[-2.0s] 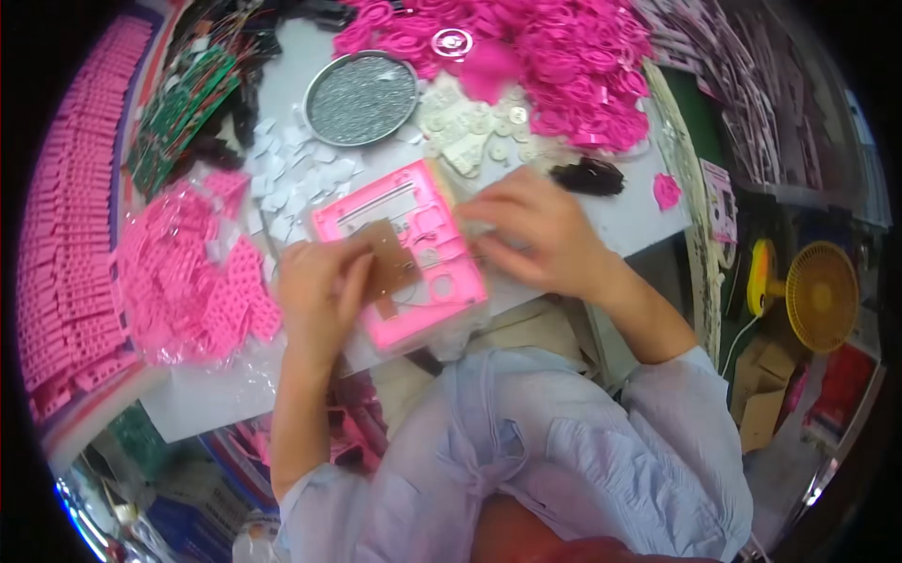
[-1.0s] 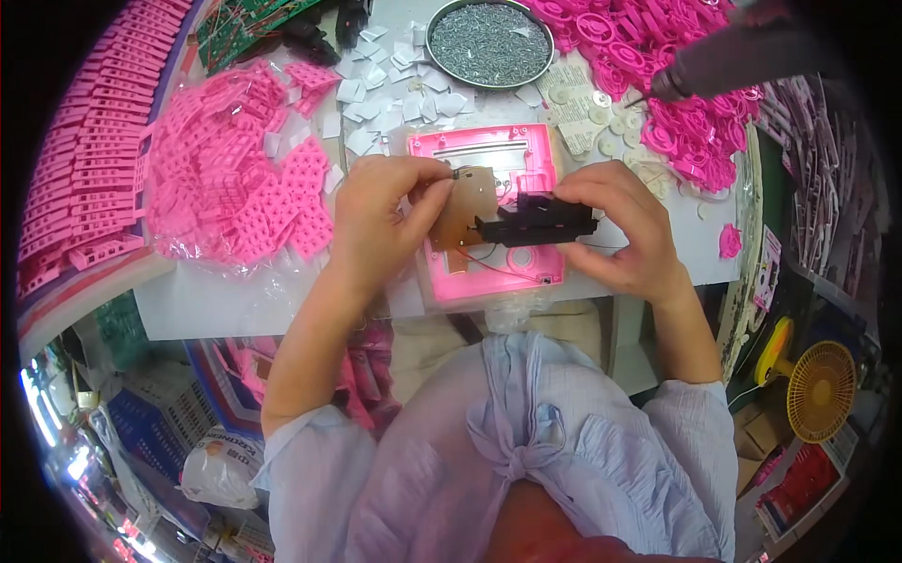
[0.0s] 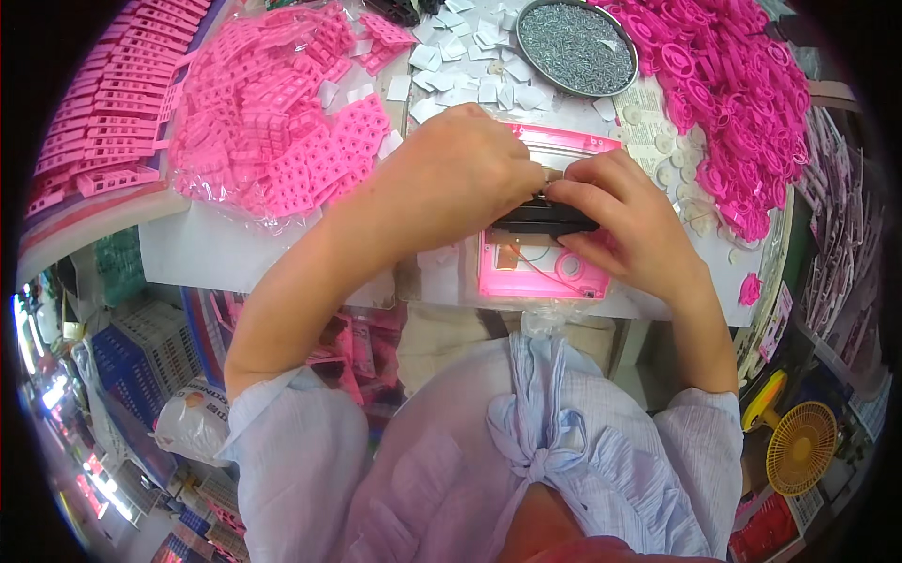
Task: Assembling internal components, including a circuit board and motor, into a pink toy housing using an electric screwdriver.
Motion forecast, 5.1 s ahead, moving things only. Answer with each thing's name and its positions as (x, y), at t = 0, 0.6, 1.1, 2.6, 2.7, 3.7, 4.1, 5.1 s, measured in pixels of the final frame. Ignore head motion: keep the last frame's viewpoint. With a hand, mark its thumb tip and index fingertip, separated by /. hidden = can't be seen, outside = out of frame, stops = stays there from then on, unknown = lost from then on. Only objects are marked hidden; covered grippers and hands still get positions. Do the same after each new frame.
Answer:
black plastic motor module: (543, 215) (526, 220) (547, 208) (547, 208) (547, 208) (544, 215) (547, 217) (571, 145)
grey electric screwdriver: (784, 93) (784, 93) (784, 93) (721, 330) (722, 329) (692, 258) (709, 217) hidden
brown circuit board with wires: (519, 238) (520, 211) (521, 188) (521, 188) (521, 188) (521, 188) (521, 188) (525, 207)
left hand: (516, 193)/(528, 183) (527, 187)/(522, 178) (567, 82)/(550, 84) (559, 291)/(555, 264) (560, 290)/(558, 259) (525, 246)/(523, 202) (523, 251)/(523, 208) (524, 220)/(492, 141)
right hand: (574, 241)/(554, 191) (576, 240)/(555, 199) (804, 129)/(833, 101) (702, 427)/(733, 345) (707, 420)/(733, 337) (605, 277)/(603, 175) (628, 270)/(599, 178) (597, 168)/(588, 131)

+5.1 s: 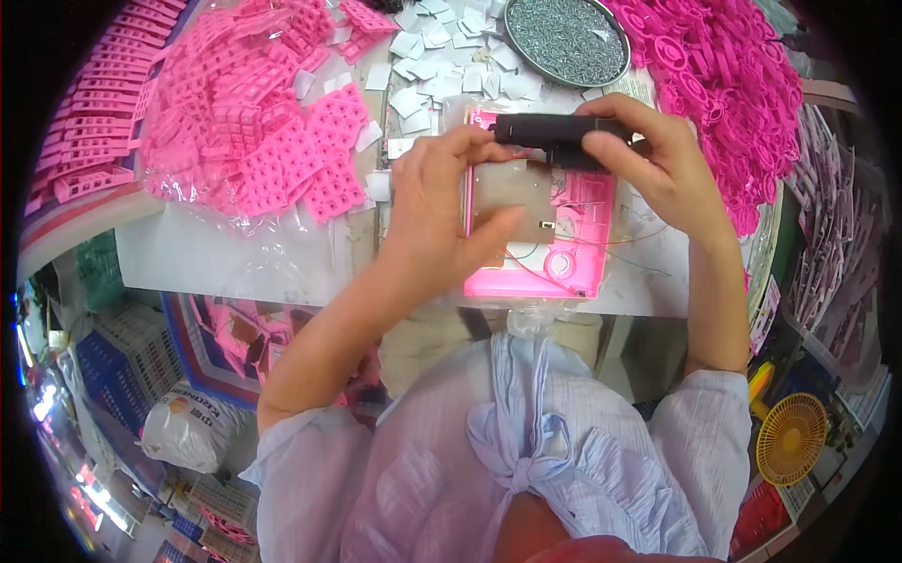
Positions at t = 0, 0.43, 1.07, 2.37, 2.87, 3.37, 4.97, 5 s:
black plastic motor module: (561, 137) (550, 206) (551, 210) (544, 219) stops
grey electric screwdriver: hidden hidden (795, 151) (795, 151) (792, 157) (787, 166) (690, 225) (690, 225)
brown circuit board with wires: (513, 201) (516, 192) (521, 180) stops
left hand: (510, 215)/(478, 132) (524, 238)/(534, 166) (534, 236)/(530, 191) (520, 240)/(514, 198) (518, 249)/(513, 206) (510, 247)/(510, 206) (520, 253)/(517, 206) (520, 253)/(517, 206)
right hand: (588, 161)/(578, 122) (584, 227)/(592, 178) (573, 232)/(594, 190) unknown

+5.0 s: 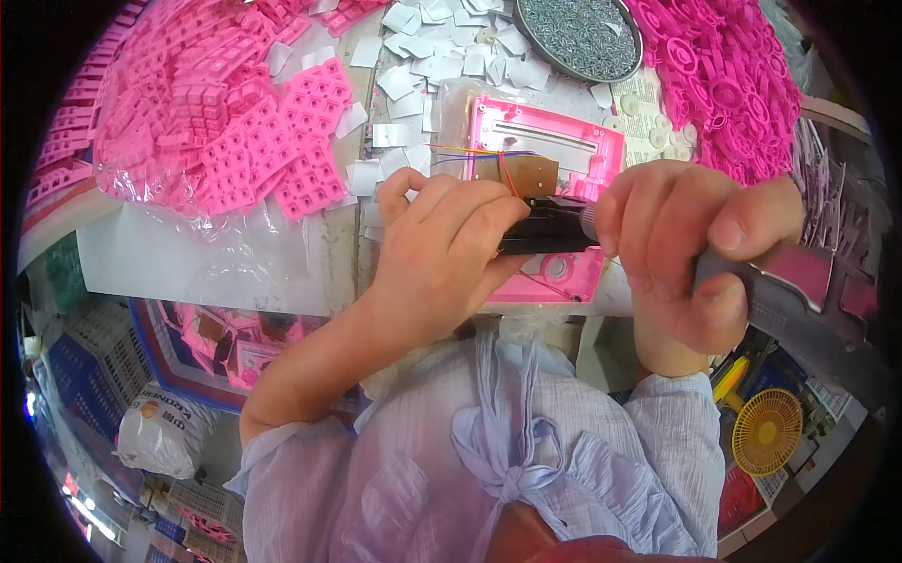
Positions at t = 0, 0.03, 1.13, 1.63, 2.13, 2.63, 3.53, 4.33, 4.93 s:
black plastic motor module: (544, 228) (544, 228) (553, 230) (555, 229) (557, 226) (557, 227) (539, 230) (550, 216) (705, 249)
grey electric screwdriver: (754, 284) (754, 284) (787, 264) (781, 243) (778, 247) (777, 246) (753, 282) (846, 143) (846, 143)
brown circuit board with wires: (521, 179) (521, 179) (521, 179) (521, 179) (521, 179) (521, 179) (521, 179) (521, 179) (517, 205)
left hand: (516, 257)/(520, 208) (516, 257)/(520, 208) (513, 258)/(519, 214) (509, 254)/(520, 212) (506, 256)/(529, 210) (507, 257)/(530, 211) (519, 259)/(521, 213) (515, 245)/(524, 199) (515, 170)/(524, 136)
right hand: (715, 324)/(729, 227) (715, 328)/(729, 230) (780, 312)/(782, 206) (808, 290)/(818, 203) (808, 296)/(815, 210) (802, 297)/(812, 212) (698, 316)/(714, 211) (588, 267)/(620, 123) (700, 275)/(723, 247)

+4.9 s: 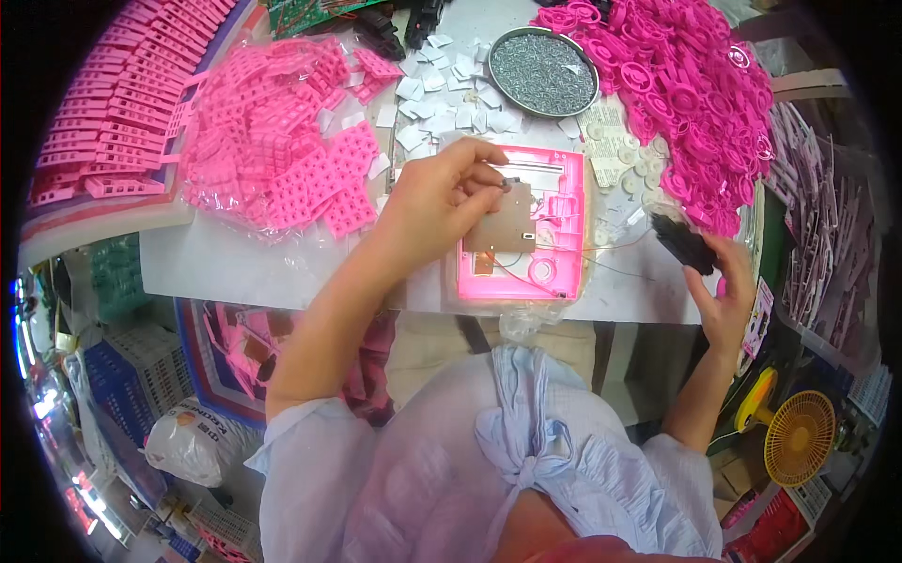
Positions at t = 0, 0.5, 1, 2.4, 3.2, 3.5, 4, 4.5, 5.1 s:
black plastic motor module: hidden hidden outside (546, 19) (529, 197) (515, 191) (528, 198) (524, 194) (528, 190)
left hand: (496, 193)/(501, 167) (502, 198)/(501, 185) (494, 194)/(493, 180) (466, 205)/(468, 191) (481, 198)/(487, 188) (478, 194)/(483, 181) (470, 188)/(473, 177) (469, 192)/(472, 180) (485, 186)/(487, 176)
right hand: (689, 272)/(704, 240) (539, 213)/(542, 183) (519, 220)/(516, 178) (560, 58)/(564, 22) (527, 236)/(531, 189) (513, 243)/(514, 191) (534, 241)/(542, 183) (559, 223)/(560, 173) (542, 217)/(539, 170)

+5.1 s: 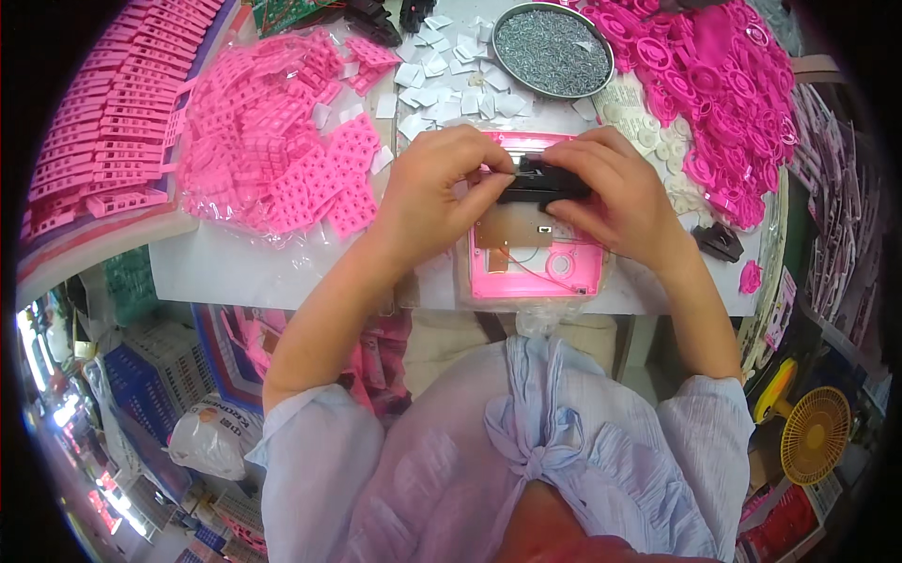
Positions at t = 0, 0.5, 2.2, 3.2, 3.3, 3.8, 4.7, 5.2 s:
black plastic motor module: (541, 183) (532, 209) (547, 208) (547, 208) (547, 208) (558, 211) (539, 209) (535, 216)
grey electric screwdriver: hidden hidden hidden (798, 104) (796, 102) (821, 177) (760, 197) (732, 218)
right hand: (558, 209)/(553, 158) (555, 237)/(550, 183) (633, 20)/(631, 8) (752, 88)/(729, 7) (750, 90)/(729, 7) (806, 184)/(812, 89) (667, 201)/(670, 119) (597, 201)/(604, 135)

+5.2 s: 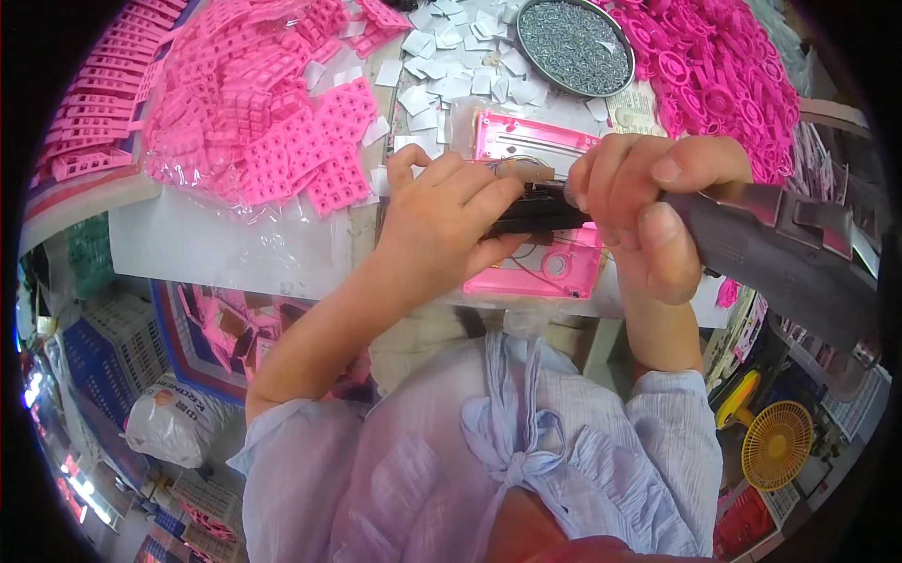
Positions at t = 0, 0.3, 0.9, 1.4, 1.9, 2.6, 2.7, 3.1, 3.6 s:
black plastic motor module: (537, 211) (542, 206) (548, 204) (539, 209) (549, 197) (552, 149) stops
grey electric screwdriver: (747, 246) (770, 258) (761, 241) (740, 257) (805, 105) (805, 105) (805, 105) (805, 105) (785, 86)
left hand: (516, 239)/(521, 187) (523, 230)/(520, 182) (514, 230)/(522, 180) (517, 237)/(520, 194) (521, 228)/(515, 177) (521, 211)/(521, 141) (524, 209)/(525, 138) (560, 58)/(548, 41) (573, 40)/(549, 41)
right hand: (653, 217)/(672, 151) (704, 255)/(725, 177) (693, 238)/(713, 162) (606, 216)/(639, 170) (559, 234)/(566, 127) (580, 188)/(576, 140) (578, 177)/(574, 134) unknown

